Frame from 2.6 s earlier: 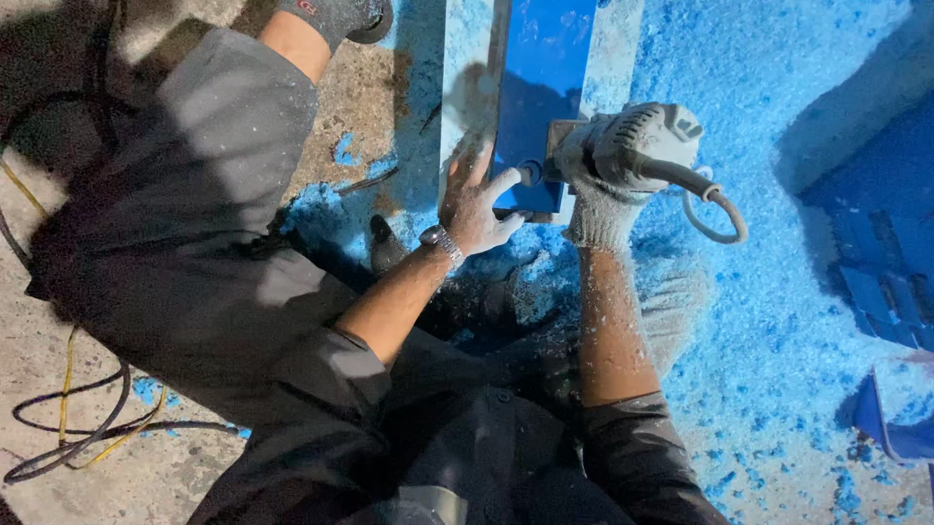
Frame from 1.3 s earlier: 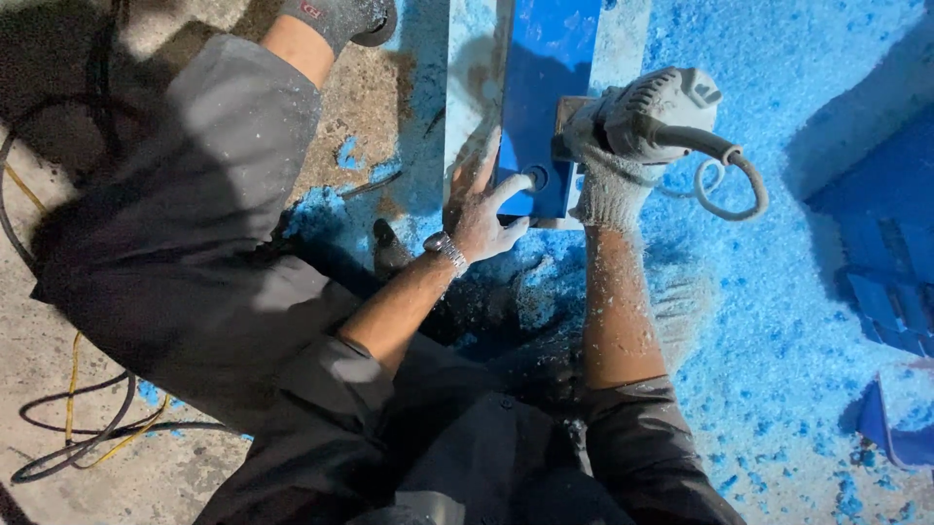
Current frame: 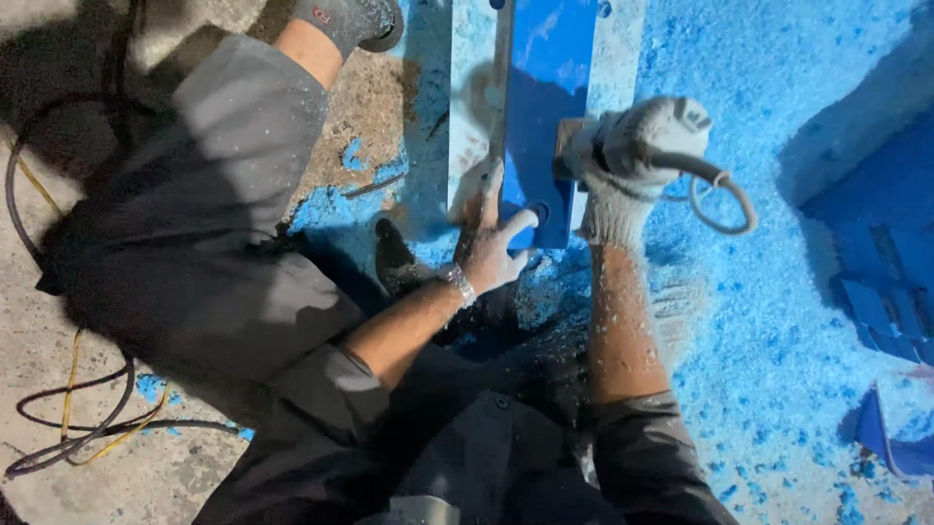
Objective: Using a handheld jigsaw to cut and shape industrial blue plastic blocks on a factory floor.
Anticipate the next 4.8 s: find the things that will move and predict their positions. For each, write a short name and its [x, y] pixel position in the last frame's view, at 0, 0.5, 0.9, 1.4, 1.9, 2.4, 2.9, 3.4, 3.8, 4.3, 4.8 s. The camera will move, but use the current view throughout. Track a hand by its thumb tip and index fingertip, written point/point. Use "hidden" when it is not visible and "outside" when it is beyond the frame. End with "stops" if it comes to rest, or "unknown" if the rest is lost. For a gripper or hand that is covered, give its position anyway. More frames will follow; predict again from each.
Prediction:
grey handheld power trimmer: [636, 146] [616, 226] [613, 230] [606, 230] [608, 231] [609, 223] [612, 208] [616, 194] [621, 186] [620, 186] [601, 253]
long blue plastic block with two holes: [547, 108] [545, 145] stops
left hand: [526, 251]/[531, 225] [527, 308]/[526, 280] [536, 164]/[516, 124] [537, 148]/[520, 97] [538, 149]/[522, 97] stops
right hand: [596, 156]/[617, 141] [575, 225]/[594, 223] [579, 225]/[590, 228] [564, 225]/[580, 225] [566, 231]/[583, 225] [569, 224]/[584, 215] [564, 210]/[581, 205] [565, 201]/[591, 184] [572, 189]/[587, 193] [571, 193]/[593, 180] [575, 228]/[586, 222]

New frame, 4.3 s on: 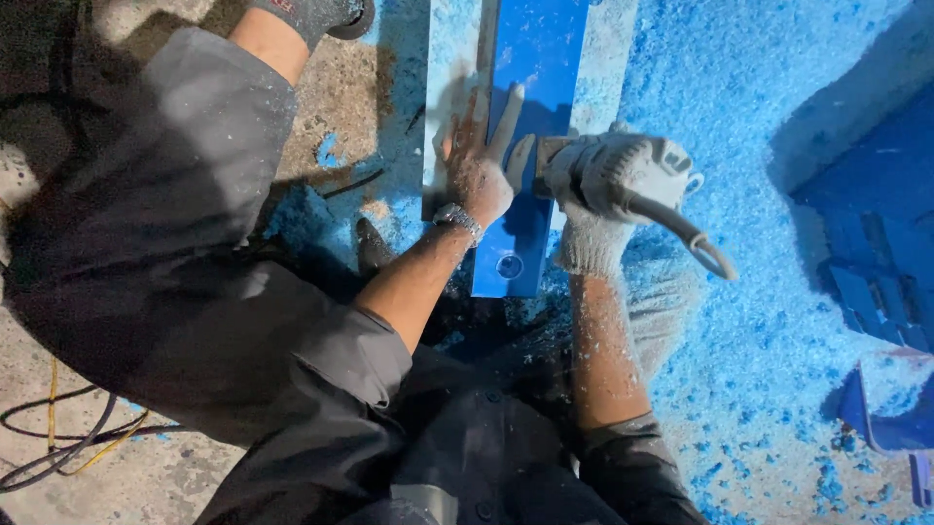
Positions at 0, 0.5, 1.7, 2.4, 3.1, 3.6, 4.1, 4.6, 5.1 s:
grey handheld power trimmer: [614, 174] [596, 242] [611, 166] [616, 155] [624, 136] [633, 122] [640, 105] [644, 90] [648, 75]
left hand: [525, 138]/[517, 89] [524, 139]/[512, 91] [522, 136]/[517, 89] [515, 145]/[513, 99] [524, 138]/[519, 89] [518, 147]/[513, 114] [519, 146]/[517, 92] [519, 153]/[513, 114] [522, 151]/[512, 106]
right hand: [564, 182]/[586, 168] [569, 217]/[581, 211] [559, 177]/[576, 155] [567, 161]/[583, 150] [568, 191]/[565, 147] [564, 212]/[572, 134] [582, 154]/[577, 101] [570, 184]/[582, 96] [578, 133]/[579, 84]

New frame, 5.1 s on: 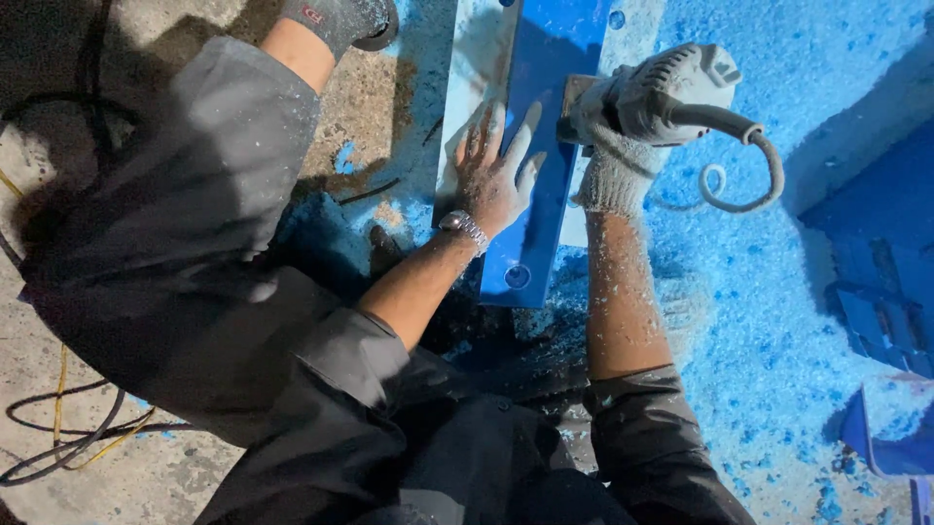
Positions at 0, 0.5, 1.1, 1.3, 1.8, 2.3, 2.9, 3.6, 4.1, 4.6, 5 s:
grey handheld power trimmer: [655, 101] [662, 85] [675, 67] [667, 75] [689, 249] [623, 261] [608, 289] [613, 266] [622, 246] [626, 242] [631, 238]
long blue plastic block with two holes: [547, 140] [548, 140] [552, 142] [550, 141] [539, 168] [536, 231] [539, 237] [543, 233] [537, 240] stops
left hand: [532, 165]/[525, 120] [538, 160]/[532, 109] [543, 158]/[538, 108] [541, 161]/[538, 109] [547, 254]/[526, 184] [547, 317]/[513, 257] [555, 169]/[566, 124] [559, 156]/[575, 122] [556, 167]/[570, 131] stops
right hand: [586, 152]/[590, 106] [597, 103]/[596, 111] [574, 169]/[607, 99] [581, 128]/[609, 75] [643, 230]/[660, 219] [580, 262]/[604, 250] [572, 277]/[589, 268] [572, 281]/[575, 264] [582, 233]/[599, 237] [583, 230]/[594, 235] [585, 226]/[611, 207]

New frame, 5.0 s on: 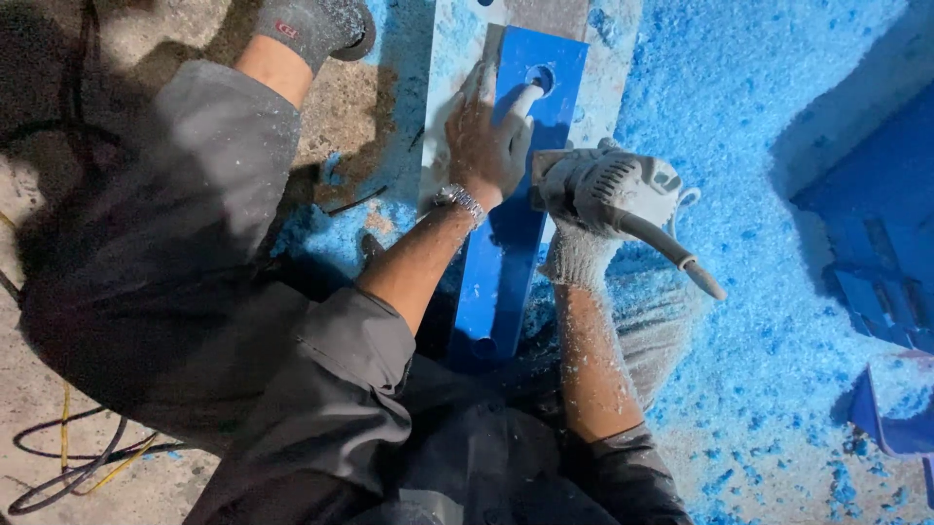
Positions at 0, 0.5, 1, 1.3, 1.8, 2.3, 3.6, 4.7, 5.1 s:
grey handheld power trimmer: [607, 190] [606, 178] [609, 166] [614, 158] [618, 147] [628, 129] [611, 177] [642, 104] [643, 101]
left hand: [524, 122]/[532, 88] [521, 122]/[531, 90] [524, 120]/[532, 88] [521, 120]/[534, 86] [523, 123]/[532, 87] [512, 132]/[533, 80] [520, 120]/[525, 90] [514, 145]/[509, 122] [517, 132]/[526, 86]
right hand: [561, 181]/[586, 160] [557, 179]/[590, 160] [554, 167]/[593, 145] [559, 165]/[587, 148] [561, 152]/[591, 128] [572, 151]/[587, 114] [565, 188]/[574, 165] [572, 114]/[599, 83] [580, 110]/[600, 79]

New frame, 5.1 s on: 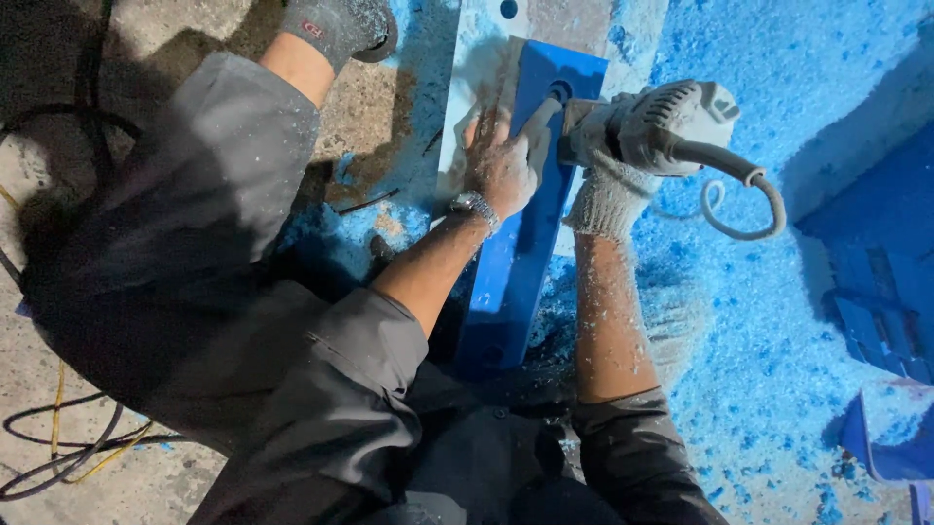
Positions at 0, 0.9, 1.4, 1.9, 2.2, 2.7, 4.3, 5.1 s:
grey handheld power trimmer: [654, 128] [666, 103] [673, 88] [680, 75] [683, 63] [689, 48] [694, 13] [670, 89]
left hand: [531, 148]/[543, 106] [533, 156]/[535, 119] [533, 153]/[534, 113] [534, 147]/[538, 110] [535, 146]/[537, 108] [540, 137]/[541, 107] [542, 133]/[545, 109] [532, 158]/[536, 123]
right hand: [593, 133]/[614, 106] [602, 125]/[618, 85] [608, 100]/[626, 71] [614, 81]/[632, 56] [624, 93]/[628, 60] [622, 54]/[634, 38] [619, 46]/[616, 42] [600, 129]/[621, 88]

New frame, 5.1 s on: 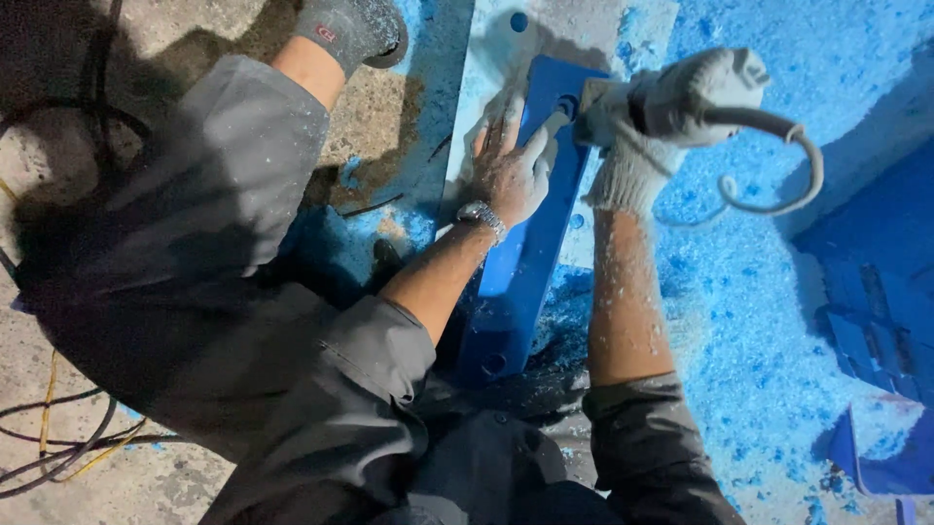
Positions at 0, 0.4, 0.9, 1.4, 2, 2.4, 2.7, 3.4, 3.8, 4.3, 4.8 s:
grey handheld power trimmer: [674, 102] [671, 45] [737, 295] [715, 352] [724, 349] [720, 348] [722, 347] [721, 346] [712, 346] [719, 348] [743, 344]
long blue plastic block with two holes: [530, 223] [521, 232] [514, 262] [528, 252] [555, 198] [536, 190] [523, 179] [516, 153] [522, 163] [509, 153] [512, 161]
grey metal base plate with holes: [552, 120] [552, 120] [552, 120] [552, 120] [580, 202] [562, 192] [555, 175] [550, 167] stops
left hand: [538, 164]/[543, 130] [536, 158]/[545, 128] [541, 277]/[526, 213] [559, 293]/[528, 213] [596, 290]/[609, 246] [572, 336]/[563, 320] [508, 320]/[491, 314] [463, 220]/[434, 203] [583, 246]/[599, 175] [586, 242]/[617, 144] [601, 250]/[648, 159]
right hand: [604, 139]/[626, 99] [637, 43]/[663, 37] [744, 294]/[735, 286] [736, 366]/[736, 354] [743, 358]/[739, 340] [747, 353]/[739, 338] [747, 354]/[741, 343] [744, 355]/[737, 329] [736, 357]/[731, 332] [739, 359]/[734, 328] [720, 343]/[746, 323]

